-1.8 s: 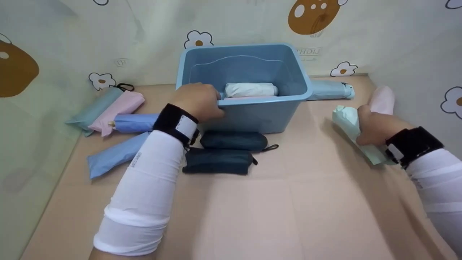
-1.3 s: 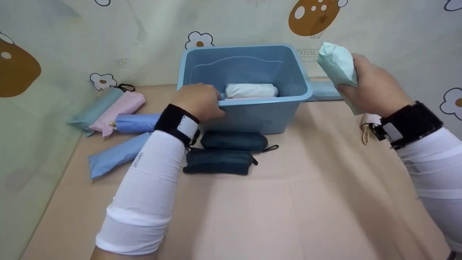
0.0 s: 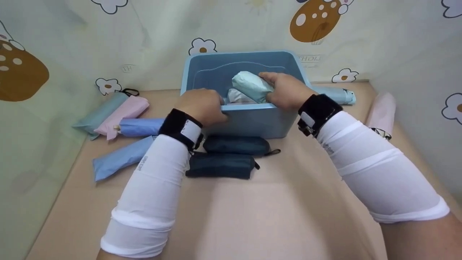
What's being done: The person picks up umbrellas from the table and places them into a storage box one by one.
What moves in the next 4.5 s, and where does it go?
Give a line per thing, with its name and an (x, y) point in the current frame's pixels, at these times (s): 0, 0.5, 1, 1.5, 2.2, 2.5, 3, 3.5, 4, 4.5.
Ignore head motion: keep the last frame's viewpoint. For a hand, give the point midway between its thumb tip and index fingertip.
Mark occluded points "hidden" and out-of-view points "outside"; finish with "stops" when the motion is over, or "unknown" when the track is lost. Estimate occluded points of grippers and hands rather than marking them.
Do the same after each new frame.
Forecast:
mint green folded umbrella: (258, 88) (250, 96) stops
pale pink folded umbrella: (381, 115) (381, 115) (381, 115) (380, 112) (379, 111) (377, 101) (333, 56) (263, 75) (261, 80) (262, 80)
right hand: (261, 88) (265, 91) (328, 61) (377, 108) (375, 121) (375, 102) (333, 59) (268, 78) (265, 83) (265, 84)

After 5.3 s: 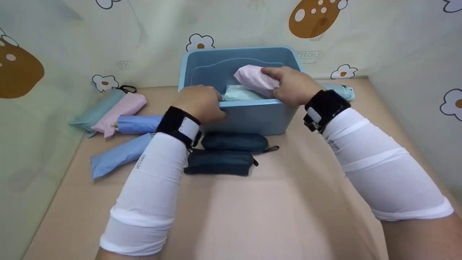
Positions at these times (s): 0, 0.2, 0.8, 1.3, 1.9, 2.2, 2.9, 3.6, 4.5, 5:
pale pink folded umbrella: (259, 80) (259, 83) (273, 85) stops
light aqua patterned folded umbrella: (336, 90) (336, 90) (336, 90) (336, 90) (336, 90) (334, 91) (330, 90) (327, 101) (327, 107) (337, 73)
right hand: (263, 83) (263, 85) (264, 85) (298, 57) (310, 81) (298, 90) (301, 87) (310, 98) (329, 113) (336, 84)

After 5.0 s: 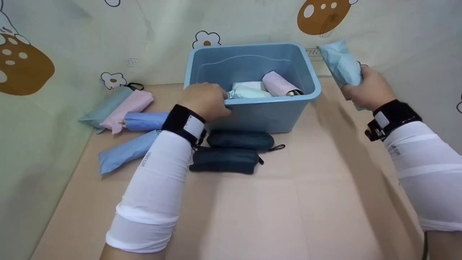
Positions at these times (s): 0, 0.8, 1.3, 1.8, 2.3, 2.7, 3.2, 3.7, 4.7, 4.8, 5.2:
light aqua patterned folded umbrella: (346, 71) (286, 49) (260, 63) (237, 59) (234, 84) (234, 93) (238, 93) stops
left hand: (219, 113) (220, 113) (221, 114) (220, 114) (221, 113) (221, 114) (220, 113) (220, 111) (240, 158) (240, 162) (240, 166)
right hand: (345, 82) (293, 64) (270, 77) (248, 74) (244, 88) (246, 87) (258, 82) (284, 88) (299, 93) stops

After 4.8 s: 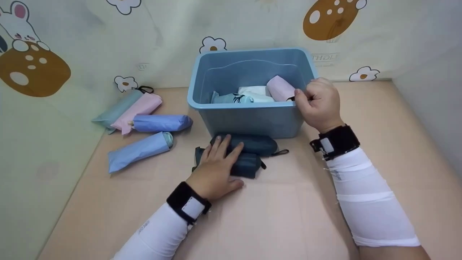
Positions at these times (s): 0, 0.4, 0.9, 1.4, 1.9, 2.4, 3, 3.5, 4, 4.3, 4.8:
dark navy folded umbrella: (228, 163) (227, 164) (226, 168) (222, 154) (218, 136) (219, 106) (222, 95) (229, 92) (232, 87) (224, 85) (222, 88)
left hand: (241, 166) (242, 170) (243, 170) (239, 171) (235, 154) (231, 125) (224, 106) (234, 102) (233, 98) (234, 98) (243, 107)

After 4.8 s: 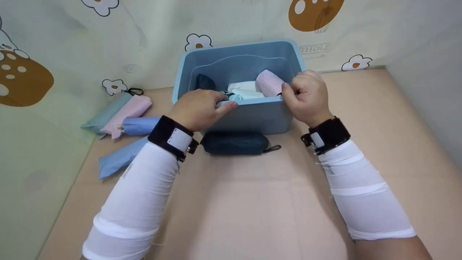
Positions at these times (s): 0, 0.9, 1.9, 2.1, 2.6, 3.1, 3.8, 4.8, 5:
dark navy folded umbrella: (235, 143) (235, 143) (235, 143) (235, 143) (235, 143) (235, 143) (234, 147) (234, 153) (233, 154)
left hand: (230, 105) (228, 108) (237, 113) (244, 120) (260, 145) (256, 151) (256, 151) (255, 151) (257, 156)

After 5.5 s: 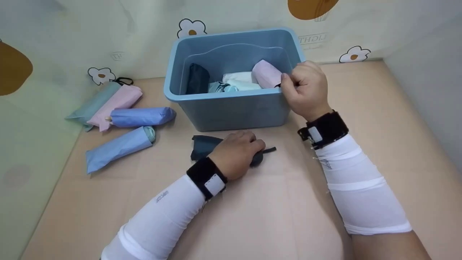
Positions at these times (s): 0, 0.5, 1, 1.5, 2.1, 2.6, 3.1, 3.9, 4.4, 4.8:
dark navy folded umbrella: (227, 151) (226, 152) (228, 149) (232, 143) (236, 113) (215, 84) (207, 78) stops
left hand: (254, 154) (253, 156) (254, 157) (260, 151) (269, 143) (243, 104) (228, 89) (216, 89) (219, 89) (222, 89)

